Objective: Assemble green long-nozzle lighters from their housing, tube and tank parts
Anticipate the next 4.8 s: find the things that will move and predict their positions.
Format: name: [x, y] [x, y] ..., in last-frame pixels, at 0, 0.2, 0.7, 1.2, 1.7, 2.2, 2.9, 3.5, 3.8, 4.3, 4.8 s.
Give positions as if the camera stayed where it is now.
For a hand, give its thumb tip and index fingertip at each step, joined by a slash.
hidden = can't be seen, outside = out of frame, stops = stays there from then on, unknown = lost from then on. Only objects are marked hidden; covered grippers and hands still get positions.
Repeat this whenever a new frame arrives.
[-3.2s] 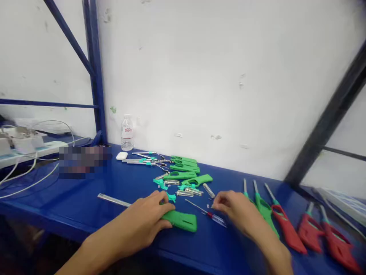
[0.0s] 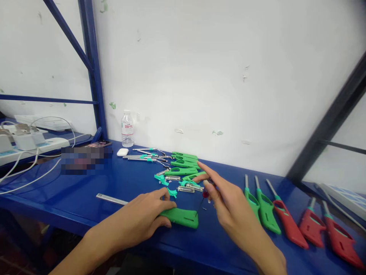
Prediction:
small screwdriver with red and clear handle: [205, 194] [205, 195] [207, 196] [208, 201] [206, 198] [211, 199] [209, 198] [210, 199] [208, 201] stops
right hand: [206, 182]/[195, 164] [196, 183]/[194, 179] [197, 182]/[204, 196] [207, 179]/[200, 198] [195, 180]/[205, 191] [202, 182]/[224, 196] [207, 177]/[215, 189] [208, 181]/[211, 190] [211, 183]/[204, 196] [211, 188]/[202, 198] [207, 186]/[201, 195]

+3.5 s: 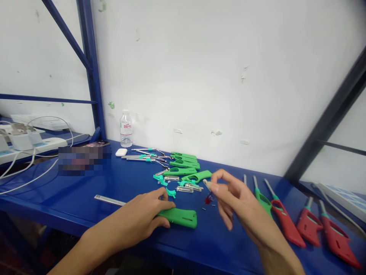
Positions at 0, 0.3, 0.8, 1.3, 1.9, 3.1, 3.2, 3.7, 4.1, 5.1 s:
green long-nozzle lighter: [166, 215] [166, 215] [165, 215] [165, 215] [166, 215] [164, 208] [165, 205] [175, 193] [181, 193] [221, 183]
small screwdriver with red and clear handle: [208, 199] [207, 201] [204, 202] [206, 202] [203, 200] [197, 211] stops
left hand: [167, 222]/[177, 210] [167, 221]/[178, 211] [167, 222]/[178, 210] [167, 222]/[178, 210] [166, 222]/[178, 210] [162, 216]/[172, 207] [164, 206]/[172, 207] [154, 181]/[162, 182] [154, 178]/[169, 173] [136, 160]/[145, 157]
right hand: [206, 181]/[209, 190] [209, 183]/[202, 196] [209, 187]/[200, 198] [205, 186]/[200, 195] [199, 182]/[207, 198] [198, 206]/[197, 206] [194, 204]/[189, 208] [184, 199]/[187, 212] [194, 225]/[171, 179] [224, 208]/[218, 175]

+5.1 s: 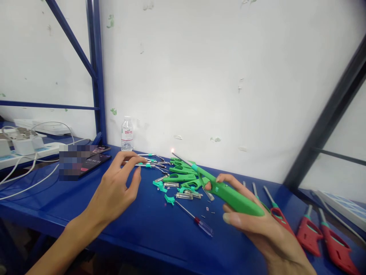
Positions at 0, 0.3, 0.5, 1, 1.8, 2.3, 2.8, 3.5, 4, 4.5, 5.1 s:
green long-nozzle lighter: [220, 189] [222, 189] [222, 190] [243, 190] [242, 200] [242, 205] stops
green lighter housing half: [180, 177] [180, 177] [180, 177] [180, 177] [180, 177] [180, 176] [181, 175] [200, 200] [185, 209] [165, 193] [155, 185]
green lighter housing half: [180, 179] [180, 179] [180, 179] [180, 179] [180, 179] [179, 177] [179, 176] [191, 196] [180, 207] [189, 198] [189, 209]
left hand: [138, 166]/[147, 163] [139, 166]/[147, 165] [139, 168]/[147, 166] [142, 170]/[150, 170] [172, 200]/[179, 205] [204, 185]/[202, 176] [204, 184]/[202, 176] [195, 197]/[190, 188] [179, 210]/[179, 200] [166, 189]/[166, 189] [157, 190]/[150, 192]
right hand: [223, 214]/[217, 182] [229, 216]/[215, 178] [228, 211]/[216, 179] [228, 190]/[226, 183] unknown

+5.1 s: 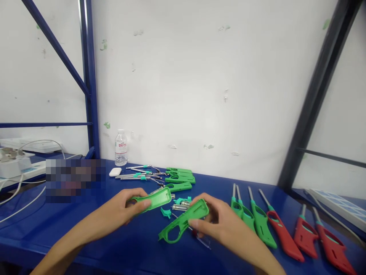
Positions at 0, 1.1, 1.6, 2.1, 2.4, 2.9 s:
green lighter housing half: [148, 201] [147, 220] stops
green lighter housing half: [184, 222] [176, 251] stops
metal nozzle tube with teal collar and wires: [136, 176] [136, 176] [136, 176] [141, 173] [143, 182] [145, 223]
left hand: [152, 205]/[146, 208] [146, 217]/[147, 211] [144, 181]/[144, 173] [143, 178]/[143, 170] [137, 186]/[145, 176] [136, 226]/[148, 214]
right hand: [189, 222]/[190, 213] [198, 263]/[194, 239] [202, 265]/[196, 239] [203, 263]/[197, 238] [190, 235]/[191, 206] [187, 234]/[179, 220]

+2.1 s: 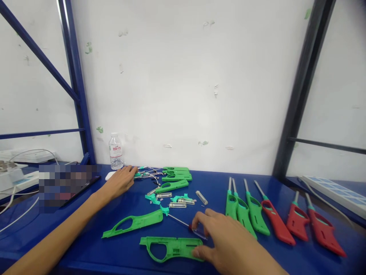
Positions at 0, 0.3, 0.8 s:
metal nozzle tube with teal collar and wires: [136, 175] [137, 184] [137, 223]
left hand: [139, 180]/[139, 172] [130, 189]/[139, 178] [130, 228]/[142, 215]
right hand: [198, 256]/[192, 234] [184, 231]/[185, 203] [181, 230]/[173, 218]

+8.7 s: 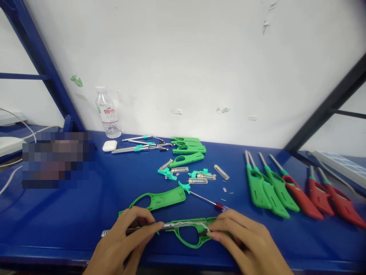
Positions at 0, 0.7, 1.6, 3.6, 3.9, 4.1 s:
green lighter housing half: [193, 229] [195, 228] [202, 226] stops
metal nozzle tube with teal collar and wires: [156, 228] [159, 225] [154, 225] [153, 219] stops
teal plastic trigger: [185, 187] [185, 187] [192, 218] hidden hidden [199, 230]
left hand: [150, 233]/[161, 224] [173, 184]/[183, 184] [184, 211]/[195, 212] unknown

